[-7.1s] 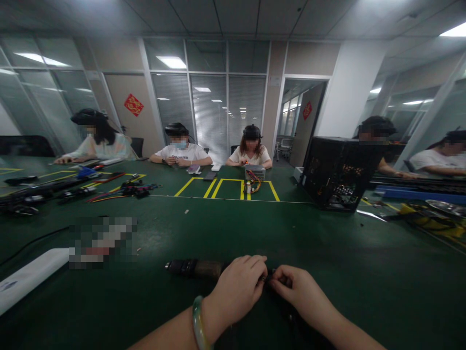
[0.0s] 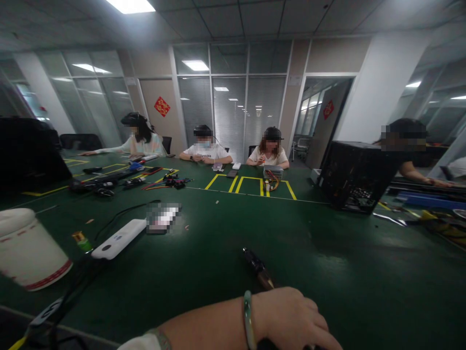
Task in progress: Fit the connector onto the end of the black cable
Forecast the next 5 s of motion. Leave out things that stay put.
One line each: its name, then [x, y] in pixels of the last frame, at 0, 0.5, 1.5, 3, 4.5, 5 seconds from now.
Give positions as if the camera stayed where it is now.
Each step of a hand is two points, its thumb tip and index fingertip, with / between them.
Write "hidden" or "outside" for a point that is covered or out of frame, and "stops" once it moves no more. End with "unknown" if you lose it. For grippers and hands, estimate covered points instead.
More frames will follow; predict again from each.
black and brown electric screwdriver: [268, 283] [253, 260] [234, 239] [239, 241] stops
black cable with connector: hidden [350, 333] [272, 251] [279, 251] stops
left hand: outside [300, 296]/[304, 279] [267, 247]/[269, 240] [272, 248]/[274, 246] stops

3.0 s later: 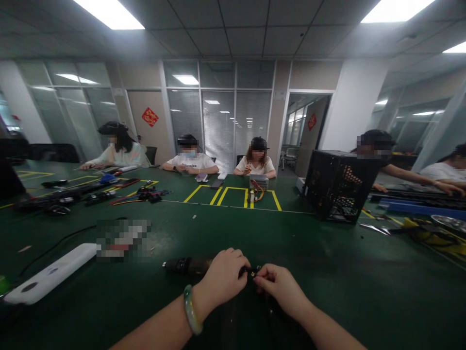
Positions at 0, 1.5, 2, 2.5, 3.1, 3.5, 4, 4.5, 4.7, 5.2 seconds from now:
left hand: [246, 273]/[249, 271] [242, 277]/[246, 274] [243, 277]/[247, 274] [241, 276]/[245, 271] [243, 276]/[247, 272] [247, 279]/[251, 277] [250, 283]/[252, 281] stops

